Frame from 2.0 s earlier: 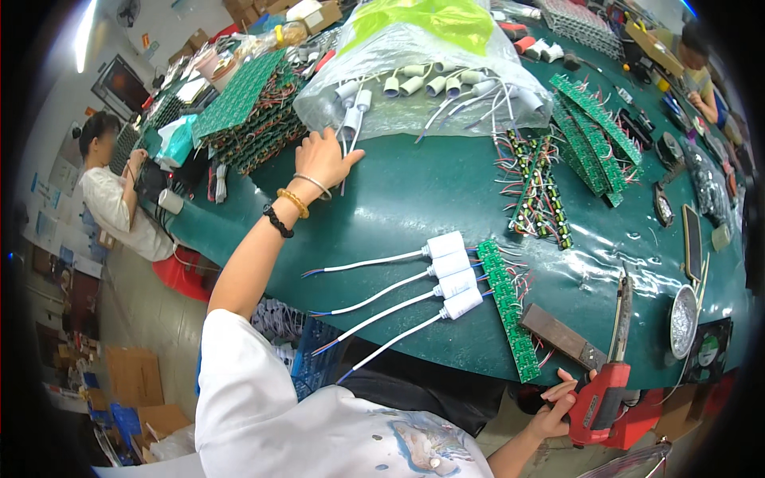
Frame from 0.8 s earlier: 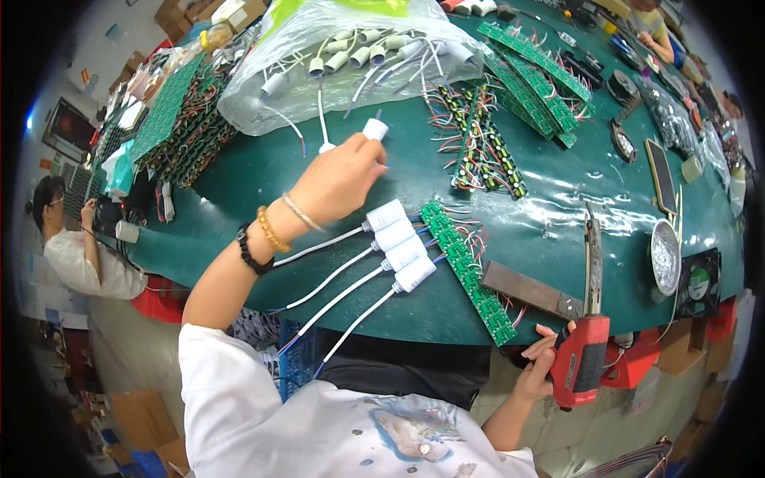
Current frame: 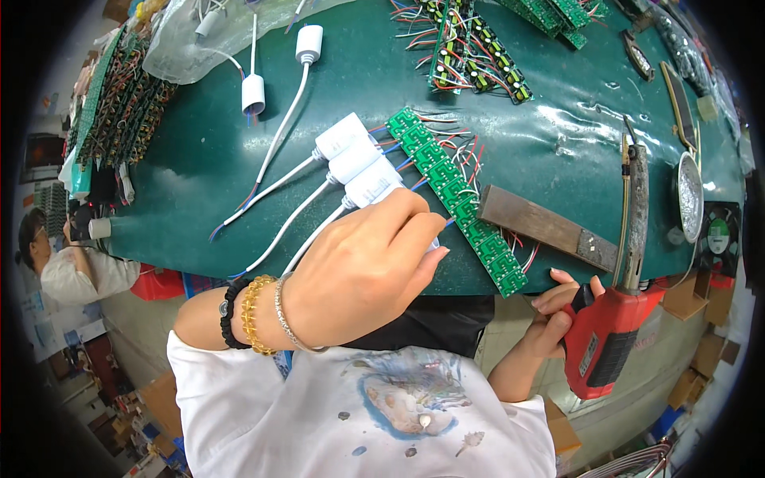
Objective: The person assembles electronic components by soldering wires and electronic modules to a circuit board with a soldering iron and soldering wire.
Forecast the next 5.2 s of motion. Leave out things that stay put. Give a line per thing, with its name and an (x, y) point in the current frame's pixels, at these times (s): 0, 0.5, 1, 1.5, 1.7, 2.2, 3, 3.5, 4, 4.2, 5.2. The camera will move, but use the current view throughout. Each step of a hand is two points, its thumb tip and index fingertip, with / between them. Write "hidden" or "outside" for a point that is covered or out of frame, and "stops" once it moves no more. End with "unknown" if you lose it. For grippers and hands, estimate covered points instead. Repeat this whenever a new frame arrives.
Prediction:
red soldering gun: (613, 320) (613, 322) (611, 324) (627, 358) (602, 365) (573, 340) (570, 350) (579, 340) (581, 337) (578, 338) (614, 304)
white cylindrical module with cable: (427, 241) (424, 231) (417, 211) (422, 210) (421, 215) hidden hidden hidden hidden hidden hidden
left hand: (423, 253)/(438, 223) (419, 244)/(438, 221) (422, 206)/(423, 197) (419, 205)/(419, 199) (422, 209)/(421, 201) (422, 208)/(423, 200) (423, 207)/(424, 199) (423, 206)/(423, 198) (424, 206)/(422, 195) (425, 204)/(423, 196) (430, 225)/(430, 193)
right hand: (563, 317)/(600, 270) (565, 320)/(603, 270) (564, 317)/(602, 270) (578, 392)/(606, 313) (555, 417)/(569, 331) (545, 395)/(539, 329) (520, 372)/(524, 361) (552, 387)/(551, 322) (558, 383)/(550, 317) (551, 388)/(543, 315) (568, 333)/(592, 267)

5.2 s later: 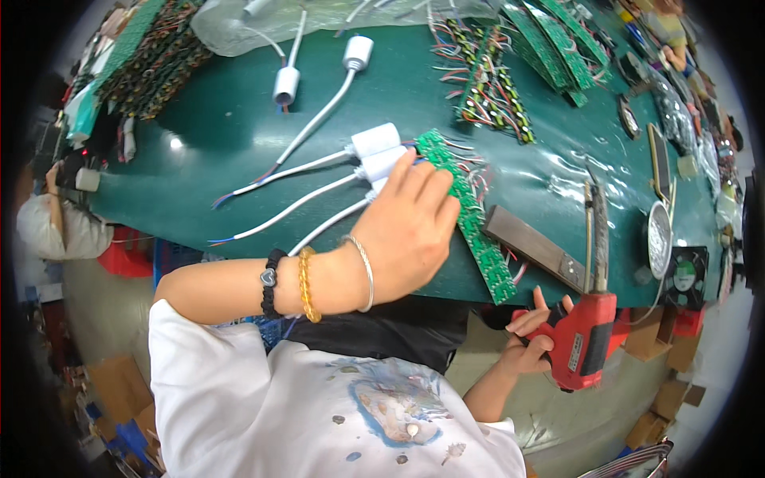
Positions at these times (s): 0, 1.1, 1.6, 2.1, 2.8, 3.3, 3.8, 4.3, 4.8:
red soldering gun: (588, 325) (580, 332) (577, 342) (596, 349) (557, 377) (554, 367) (553, 370) (552, 363) (558, 361)
white cylindrical module with cable: (286, 86) (414, 241) (435, 234) hidden hidden hidden hidden hidden hidden
left hand: (438, 237)/(445, 208) (412, 260)/(440, 243) (433, 252)/(451, 243) (443, 239)/(454, 226) stops
right hand: (548, 346)/(569, 296) (539, 337)/(563, 297) (533, 343)/(561, 299) (554, 372)/(572, 314) (530, 427)/(525, 361) (534, 409)/(516, 370) (528, 416)/(521, 360) (527, 410)/(526, 356) (539, 395)/(526, 360)

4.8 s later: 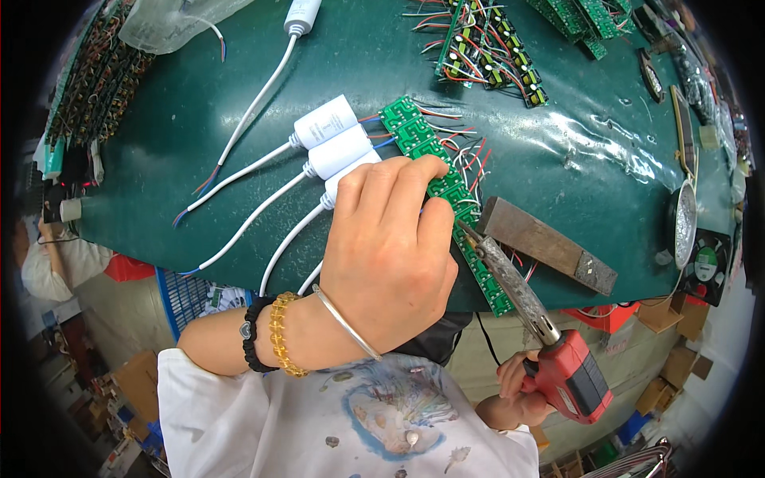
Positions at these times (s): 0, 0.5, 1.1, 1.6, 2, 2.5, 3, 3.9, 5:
red soldering gun: (567, 362) (562, 365) (636, 350) (635, 316) (634, 296) (632, 306) (623, 321) (623, 311) (629, 331)
white cylindrical module with cable: (302, 14) (302, 14) (302, 14) (302, 14) (302, 14) (302, 14) (302, 14) (303, 14) (430, 242)
left hand: (426, 239)/(431, 228) (425, 240)/(430, 229) (418, 247)/(426, 234) (431, 235)/(435, 224) (439, 216)/(438, 195) (434, 251)/(447, 203) (381, 321)/(395, 303) (317, 17)/(312, 1) (431, 246)/(438, 240)
right hand: (543, 400)/(532, 357) (546, 395)/(529, 379) (594, 397)/(607, 318) (600, 347)/(604, 284) (596, 309)/(607, 269) (593, 317)/(605, 274) (585, 339)/(597, 283) (589, 324)/(602, 280) (590, 361)/(598, 296)

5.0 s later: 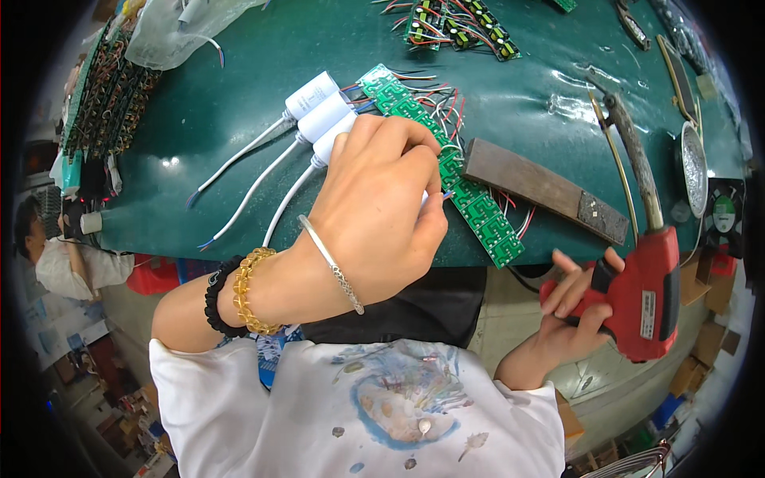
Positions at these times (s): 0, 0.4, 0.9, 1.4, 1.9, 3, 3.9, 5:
red soldering gun: (648, 277) (618, 358) (591, 353) (593, 352) (598, 351) (651, 261) (637, 253) (630, 271)
white cylindrical module with cable: (423, 201) hidden hidden hidden hidden hidden (416, 170) (416, 170)
left hand: (421, 201)/(425, 193) (420, 209)/(426, 201) (416, 218)/(428, 202) (420, 217)/(430, 198) (422, 215)/(429, 199) (413, 216)/(425, 202) (305, 22)/outside (231, 29)/(238, 17)
right hand: (610, 313)/(610, 245) (579, 416)/(589, 325) (541, 418)/(532, 337) (562, 414)/(552, 344) (573, 405)/(556, 332) (625, 313)/(606, 228) (607, 289)/(607, 226) (598, 287)/(607, 234)

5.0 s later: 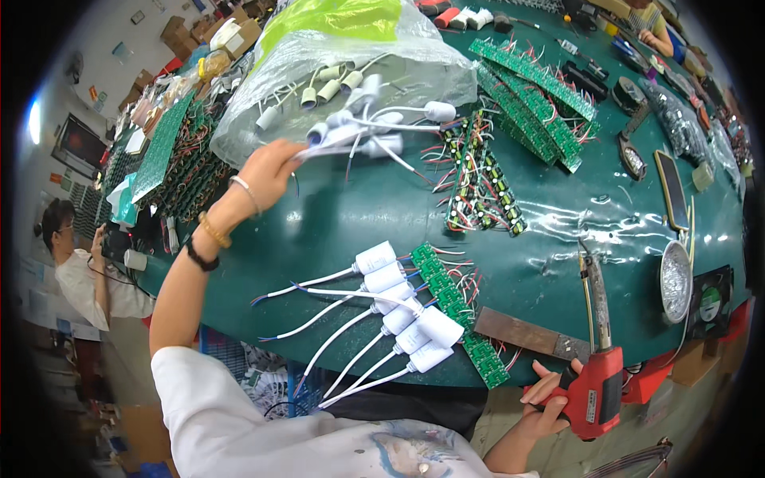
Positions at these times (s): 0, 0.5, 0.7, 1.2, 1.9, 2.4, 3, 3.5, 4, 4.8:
red soldering gun: (598, 380) (598, 371) (601, 375) (595, 377) (599, 384) (573, 454) (555, 452) stops
white cylindrical module with cable: (439, 111) (425, 106) (418, 107) (396, 110) (397, 368) (449, 356) (454, 361) hidden hidden hidden
bunch of white cabled modules: (342, 128) (311, 148) stops
left hand: (299, 160)/(305, 148) (404, 126)/(404, 109) (424, 117)/(429, 90) (365, 127)/(406, 94) (396, 363)/(407, 355) (441, 349)/(448, 345) (441, 353)/(447, 348) (443, 350)/(445, 345) (443, 348)/(447, 345) (445, 358)/(451, 352)
right hand: (568, 395)/(581, 353) (564, 388)/(579, 351) (565, 390)/(580, 353) (559, 389)/(577, 353) (560, 402)/(573, 364) outside/(555, 435) outside/(514, 452) outside/(532, 446) unknown

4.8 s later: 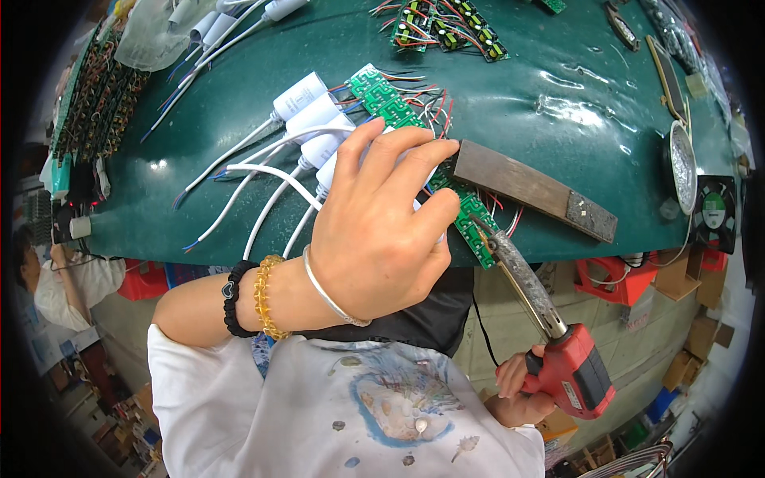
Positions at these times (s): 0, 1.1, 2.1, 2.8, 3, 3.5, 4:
red soldering gun: (571, 356) (617, 323) (600, 265) (589, 260) (591, 257) (619, 307) (557, 300)
bunch of white cabled modules: (225, 22) (225, 22) outside (225, 9) stops
white cylindrical module with cable: hidden hidden hidden (215, 27) outside (225, 152) (442, 319)
left hand: (423, 230)/(431, 217) (429, 230)/(434, 218) (275, 17)/outside (221, 29)/(225, 14) (261, 13)/outside (230, 184)/(241, 147) (442, 317)/(454, 308)
right hand: (551, 413)/(533, 341) (574, 376)/(565, 310) (556, 296)/(573, 230) (542, 279)/(531, 271) (544, 280)/(533, 267) (574, 346)/(590, 262) (467, 310)/(486, 285)

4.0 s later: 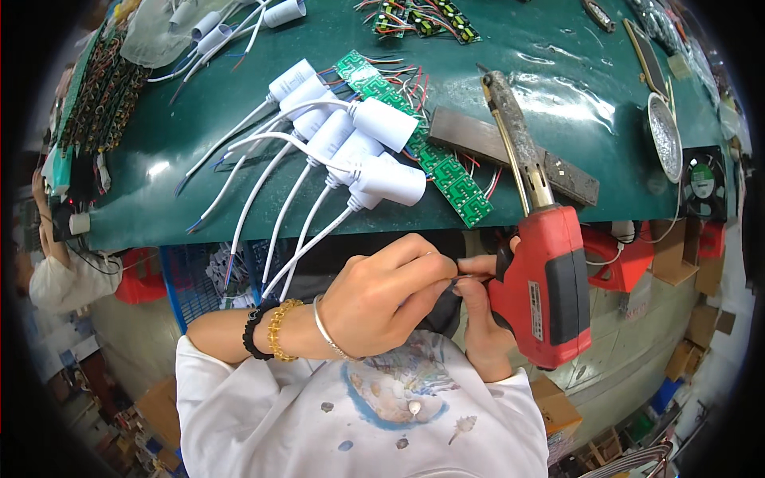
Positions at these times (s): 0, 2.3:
red soldering gun: (545, 263) (570, 340)
left hand: (430, 284)/(441, 273) (421, 213)/(425, 197)
right hand: (455, 278)/(472, 251) (548, 403)/(518, 360)

